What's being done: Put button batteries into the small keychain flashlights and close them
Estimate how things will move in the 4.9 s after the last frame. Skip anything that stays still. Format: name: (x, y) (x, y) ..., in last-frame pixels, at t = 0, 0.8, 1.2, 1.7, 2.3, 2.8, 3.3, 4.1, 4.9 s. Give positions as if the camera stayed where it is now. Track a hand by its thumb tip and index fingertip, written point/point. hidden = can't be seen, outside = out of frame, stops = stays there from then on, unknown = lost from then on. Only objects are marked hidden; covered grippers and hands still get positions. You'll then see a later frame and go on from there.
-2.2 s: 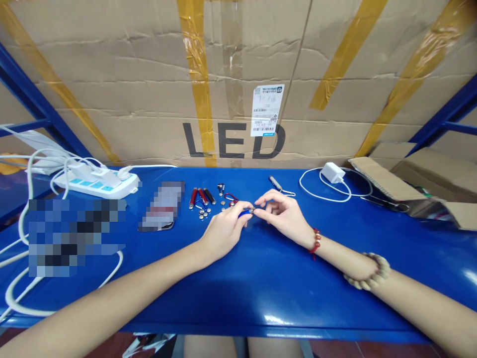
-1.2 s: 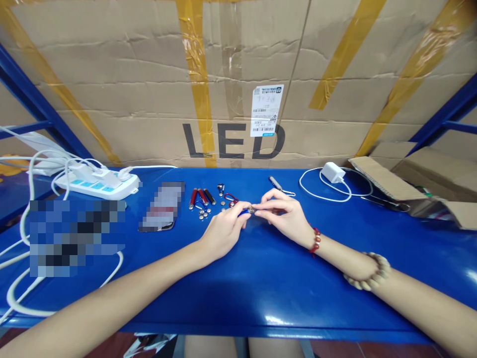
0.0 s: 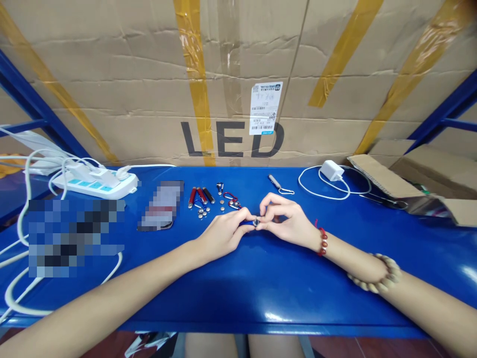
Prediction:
silver button battery: (256, 223) (254, 221) (253, 217) (252, 215) (252, 215) (252, 215) stops
left hand: (252, 225)/(253, 227) (249, 224)/(250, 227) (251, 220)/(250, 223) (253, 221)/(255, 214) (252, 220)/(254, 216) (252, 220)/(253, 216) (251, 219)/(252, 215) stops
right hand: (255, 225)/(264, 230) (252, 224)/(268, 230) (252, 219)/(265, 222) (252, 215)/(263, 221) (252, 213)/(262, 220) (251, 212)/(262, 221) (253, 209)/(262, 219) (255, 202)/(264, 216) (254, 206)/(259, 211)

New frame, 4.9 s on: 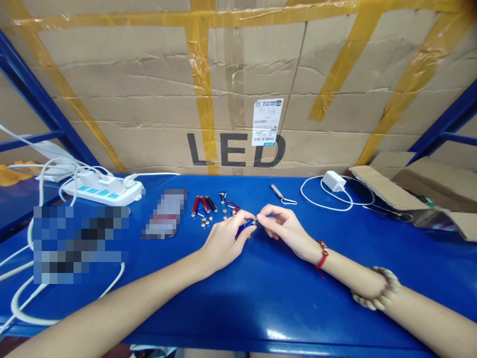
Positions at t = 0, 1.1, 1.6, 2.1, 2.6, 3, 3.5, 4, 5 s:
blue keychain flashlight body: (245, 226) (245, 226) (249, 232) (250, 233) (249, 225) (248, 224) (248, 223) (249, 226) (249, 236)
silver button battery: (255, 222) (255, 222) (259, 231) (258, 232) (256, 223) (254, 222) (255, 221) (256, 225) (258, 236)
left hand: (253, 226)/(255, 223) (253, 227)/(255, 223) (255, 234)/(260, 231) (255, 234)/(265, 230) (252, 227)/(260, 223) (252, 226)/(259, 221) (252, 225)/(258, 221) (251, 227)/(262, 224) (254, 238)/(253, 241)
right hand: (257, 216)/(261, 221) (256, 221)/(256, 222) (256, 232)/(266, 236) (254, 236)/(270, 238) (253, 227)/(261, 226) (254, 225)/(256, 216) (255, 223)/(254, 219) (259, 224)/(259, 229) (256, 240)/(268, 244)

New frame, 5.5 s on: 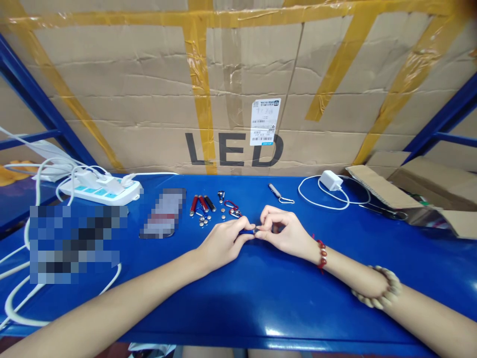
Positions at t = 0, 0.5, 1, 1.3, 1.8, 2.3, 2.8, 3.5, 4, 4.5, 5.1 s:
silver button battery: (256, 230) (255, 227) (254, 225) (255, 225) (253, 223) (253, 221) (257, 232) (251, 221) stops
left hand: (250, 233)/(250, 236) (251, 231)/(249, 235) (252, 230)/(249, 233) (252, 230)/(251, 231) (253, 228)/(253, 223) (250, 226)/(253, 222) (253, 237)/(261, 233) (249, 224)/(254, 226) (249, 226)/(255, 230) stops
right hand: (253, 232)/(270, 238) (253, 230)/(267, 234) (252, 230)/(265, 231) (253, 231)/(266, 230) (254, 224)/(264, 228) (256, 220)/(263, 228) (253, 235)/(267, 234) (255, 223)/(253, 220) (260, 224)/(253, 227) stops

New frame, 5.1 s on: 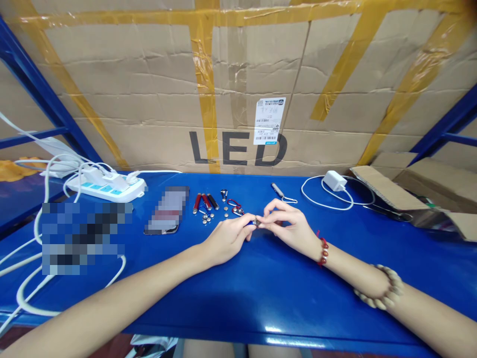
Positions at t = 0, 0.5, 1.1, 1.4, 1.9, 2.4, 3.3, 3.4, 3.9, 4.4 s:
blue keychain flashlight body: (251, 223) (252, 222) (250, 219) (249, 217) (251, 221) (253, 226) (254, 233) (253, 232) (251, 231) (250, 225)
silver button battery: (257, 222) (259, 221) (257, 218) (257, 215) (256, 220) (258, 225) (261, 232) (261, 231) (259, 229) (258, 224)
left hand: (253, 225)/(260, 229) (252, 224)/(261, 223) (250, 220)/(258, 219) (250, 219)/(256, 218) (251, 222)/(257, 224) (253, 227)/(252, 233) (255, 234)/(256, 238) (255, 234)/(256, 238) (256, 233)/(257, 234) (255, 227)/(256, 229)
right hand: (261, 222)/(259, 226) (263, 221)/(263, 227) (259, 222)/(259, 224) (259, 220)/(257, 217) (259, 225)/(265, 228) (259, 231)/(264, 233) (259, 235)/(272, 240) (257, 236)/(274, 240) (254, 235)/(271, 236) (254, 228)/(268, 229)

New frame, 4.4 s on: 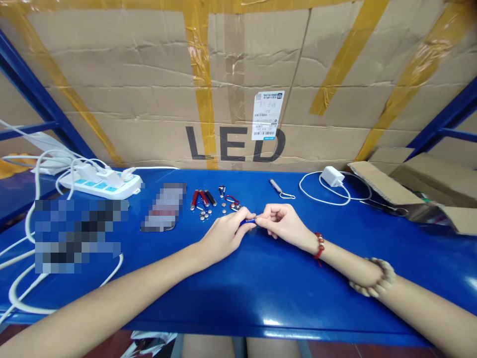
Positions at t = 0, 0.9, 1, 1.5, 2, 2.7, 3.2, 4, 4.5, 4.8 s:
left hand: (253, 223)/(254, 225) (252, 221)/(260, 218) (250, 220)/(259, 217) (247, 216)/(255, 218) (252, 220)/(260, 220) (253, 225)/(260, 225) (253, 230)/(258, 230) (251, 217)/(256, 216) (252, 217)/(259, 214) (250, 216)/(257, 211)
right hand: (252, 223)/(265, 225) (252, 222)/(266, 225) (252, 221)/(265, 226) (257, 215)/(253, 213) (256, 223)/(257, 224) (258, 223)/(263, 228) (254, 233)/(269, 233) (254, 216)/(263, 231) (255, 217)/(260, 236) (253, 216)/(256, 232)

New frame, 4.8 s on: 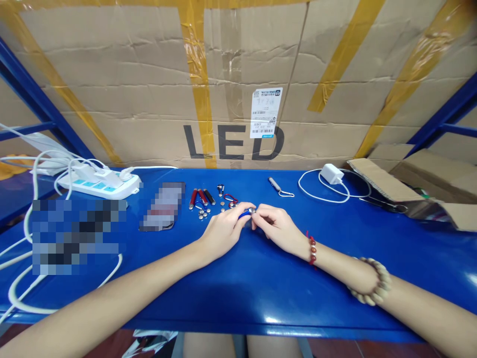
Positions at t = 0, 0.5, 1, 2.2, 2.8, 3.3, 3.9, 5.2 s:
silver button battery: (252, 211) (261, 241) hidden hidden (248, 221) stops
right hand: (251, 215)/(254, 231) (251, 212)/(253, 228) (252, 239)/(262, 240) (246, 228)/(253, 226) (248, 224)/(244, 221) (246, 229)/(250, 224) stops

